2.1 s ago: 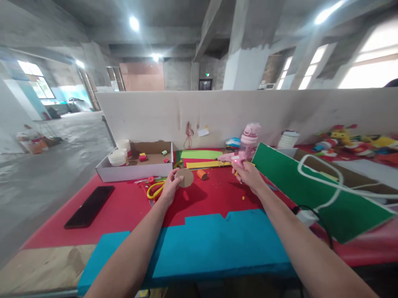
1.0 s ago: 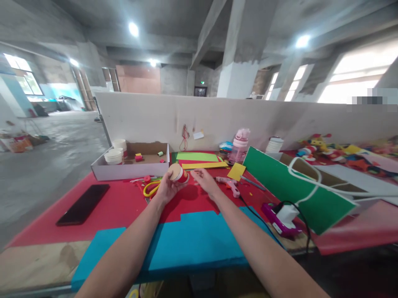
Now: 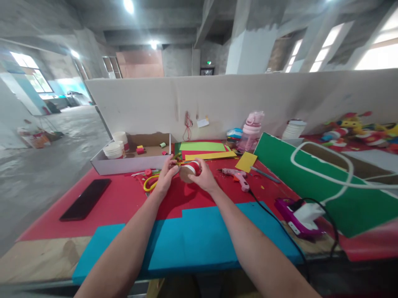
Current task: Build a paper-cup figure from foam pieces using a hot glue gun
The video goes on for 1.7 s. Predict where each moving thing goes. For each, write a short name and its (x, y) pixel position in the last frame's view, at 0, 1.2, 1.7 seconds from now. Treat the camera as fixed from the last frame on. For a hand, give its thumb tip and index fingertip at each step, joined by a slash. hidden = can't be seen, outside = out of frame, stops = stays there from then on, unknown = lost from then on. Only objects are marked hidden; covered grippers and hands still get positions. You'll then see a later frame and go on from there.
left hand: (177, 166)/(174, 156) (186, 173)/(186, 159) (190, 183)/(191, 168)
right hand: (189, 175)/(193, 159) (204, 164)/(203, 157) (199, 172)/(198, 163)

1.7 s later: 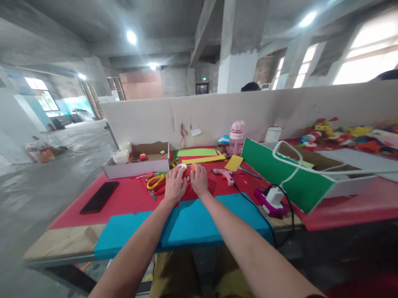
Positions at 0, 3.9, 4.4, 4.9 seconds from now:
left hand: (185, 179)/(186, 167) (181, 161)/(183, 165) unknown
right hand: (193, 170)/(192, 164) (181, 167)/(171, 163) unknown

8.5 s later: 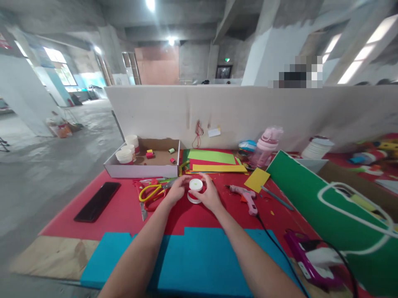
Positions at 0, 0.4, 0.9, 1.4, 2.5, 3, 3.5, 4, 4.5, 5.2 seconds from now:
pink hot glue gun: (246, 195) (246, 195) (246, 195) (246, 195) (246, 195) (246, 195) (246, 195) (246, 195) (239, 186) (246, 189)
yellow-green folded foam spring strip: hidden hidden hidden hidden hidden (188, 164) (194, 183) (198, 186) (181, 179) (181, 180)
left hand: (186, 190)/(193, 178) (181, 191)/(186, 179) (184, 195)/(190, 183) (185, 194)/(190, 184) (202, 154)/(200, 151) (190, 166)/(189, 162) (193, 185)/(197, 181) (198, 187)/(200, 184) (187, 180)/(186, 176) (183, 181)/(183, 179)
right hand: (191, 190)/(199, 173) (196, 192)/(201, 174) (195, 193)/(200, 177) (195, 196)/(198, 178) (198, 197)/(198, 180) (201, 190)/(204, 173) (200, 186)/(197, 178) (203, 184)/(200, 182) (232, 181)/(232, 180) (247, 197)/(249, 198)

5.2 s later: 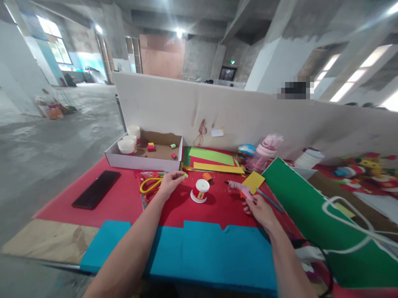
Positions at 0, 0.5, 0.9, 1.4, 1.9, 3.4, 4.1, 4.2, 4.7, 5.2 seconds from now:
pink hot glue gun: (243, 190) (231, 183) (216, 186) (213, 186) (213, 186) (242, 188) (241, 191) stops
yellow-green folded foam spring strip: (184, 175) (189, 178) (190, 179) (191, 180) (191, 180) (185, 174) (187, 181) (188, 182) stops
left hand: (186, 177)/(185, 175) (189, 180)/(190, 176) (190, 181)/(190, 177) (191, 182)/(192, 178) (191, 182)/(192, 178) (186, 175)/(185, 172) (191, 183)/(193, 181) (192, 184)/(194, 182) stops
right hand: (245, 197)/(246, 198) (228, 190)/(229, 196) (214, 192)/(213, 201) (212, 193)/(212, 201) (211, 193)/(213, 201) (238, 191)/(245, 199) (195, 193)/(201, 183) stops

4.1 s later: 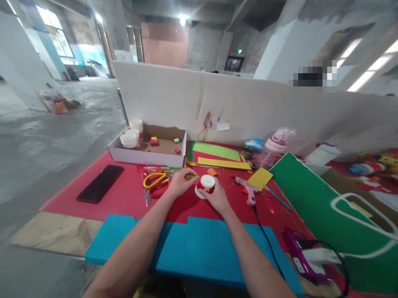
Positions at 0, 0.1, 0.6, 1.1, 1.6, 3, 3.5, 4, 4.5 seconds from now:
left hand: (196, 178)/(197, 176) (197, 179)/(199, 177) (198, 180)/(201, 178) (199, 181)/(202, 177) (201, 181)/(205, 178) (194, 174)/(195, 166) (188, 155)/(189, 157) (189, 151)/(191, 154) unknown
right hand: (199, 188)/(206, 178) (200, 189)/(207, 179) (200, 189)/(206, 179) (201, 189)/(207, 179) (201, 189)/(207, 179) (202, 188)/(210, 174) (221, 181)/(219, 176) (223, 181)/(218, 176) (225, 183)/(219, 178)

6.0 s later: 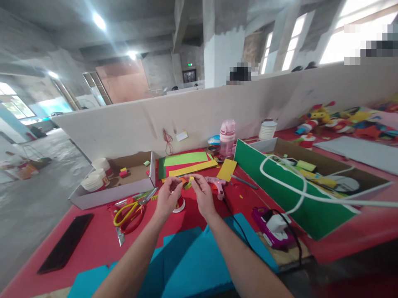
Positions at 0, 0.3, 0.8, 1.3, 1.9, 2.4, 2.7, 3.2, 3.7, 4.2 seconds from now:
pink hot glue gun: (216, 183) (216, 183) (216, 183) (222, 177) (217, 197) (213, 201) (212, 201) (212, 201) (222, 193) (220, 190)
yellow-green folded foam spring strip: (189, 183) (182, 198) (195, 218) (193, 215) (189, 210) (190, 209) (190, 208) (191, 208) (191, 208) (196, 209)
left hand: (183, 183)/(181, 182) (184, 192)/(182, 190) (200, 214)/(199, 211) (198, 212)/(197, 209) (193, 207)/(192, 204) (193, 206)/(193, 204) (194, 207)/(194, 204) (195, 207)/(194, 205) (193, 206)/(192, 203) (192, 206)/(192, 202)
right hand: (191, 181)/(188, 177) (183, 191)/(179, 187) (220, 182)/(224, 184) (223, 187)/(224, 181) (218, 202)/(218, 209) (216, 206)/(220, 216) (215, 207)/(220, 217) (214, 208)/(221, 217) (218, 201)/(220, 208) (215, 189)/(222, 190)

